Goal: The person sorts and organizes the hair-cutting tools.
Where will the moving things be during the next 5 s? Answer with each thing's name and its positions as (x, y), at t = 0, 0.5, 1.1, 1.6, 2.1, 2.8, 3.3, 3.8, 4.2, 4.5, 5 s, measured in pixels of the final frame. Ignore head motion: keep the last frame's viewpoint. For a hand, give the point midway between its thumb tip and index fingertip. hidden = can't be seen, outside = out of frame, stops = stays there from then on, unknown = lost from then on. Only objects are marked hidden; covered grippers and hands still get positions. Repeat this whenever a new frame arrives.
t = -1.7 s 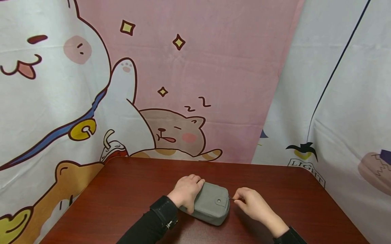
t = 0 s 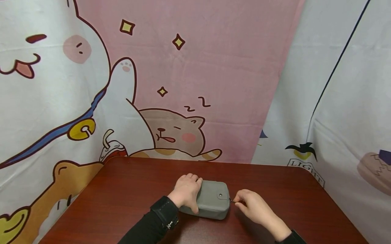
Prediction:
left hand: (202, 196) (203, 196) (203, 197) (203, 197) (204, 196) (204, 197) (205, 197) (206, 198) (207, 199) (207, 199) (210, 193)
right hand: (238, 205) (238, 204) (238, 207) (237, 210) (236, 213) (237, 211) (237, 211) (235, 211) stops

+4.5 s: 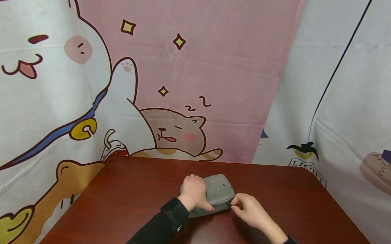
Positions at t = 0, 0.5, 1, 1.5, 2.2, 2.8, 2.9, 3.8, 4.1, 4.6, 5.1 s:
left hand: (208, 199) (210, 193) (200, 195) (197, 199) (200, 198) stops
right hand: (235, 209) (235, 209) (234, 209) (235, 209) (235, 208) (236, 209) (235, 209) (234, 209) (229, 211) (226, 212) (226, 213)

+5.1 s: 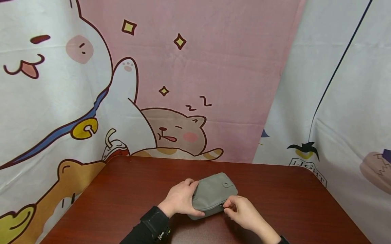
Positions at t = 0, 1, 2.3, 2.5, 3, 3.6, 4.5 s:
right hand: (227, 212) (218, 216) (216, 216) (216, 216) (216, 216) (222, 204) (216, 193)

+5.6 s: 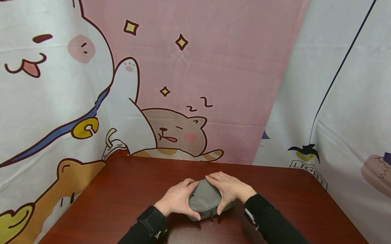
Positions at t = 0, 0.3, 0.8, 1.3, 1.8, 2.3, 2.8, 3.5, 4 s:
left hand: (202, 200) (202, 199) (196, 196) (194, 190) (195, 191) (202, 198) (204, 204) (208, 208) (209, 208)
right hand: (213, 195) (213, 196) (215, 195) (218, 191) stops

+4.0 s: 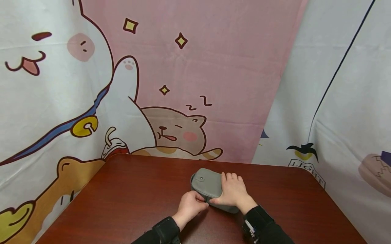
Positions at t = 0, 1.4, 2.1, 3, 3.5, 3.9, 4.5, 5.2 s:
left hand: (208, 206) (207, 205) (206, 206) (204, 201) (204, 201) (203, 201) (199, 199) (192, 195)

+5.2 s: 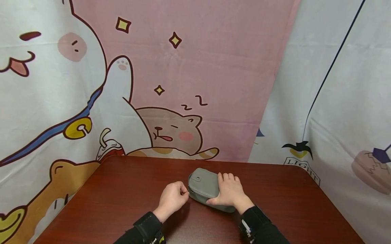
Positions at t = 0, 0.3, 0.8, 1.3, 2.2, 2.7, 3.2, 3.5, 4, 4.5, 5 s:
gray zippered pouch: (212, 190) (212, 191) (212, 190) (212, 190) (212, 190) (212, 190) (213, 191) (214, 193) (217, 197) stops
left hand: (189, 196) (187, 194) (184, 191) (183, 189) (183, 183) (185, 181) (185, 183) (185, 188) (186, 197) (187, 198) (187, 193)

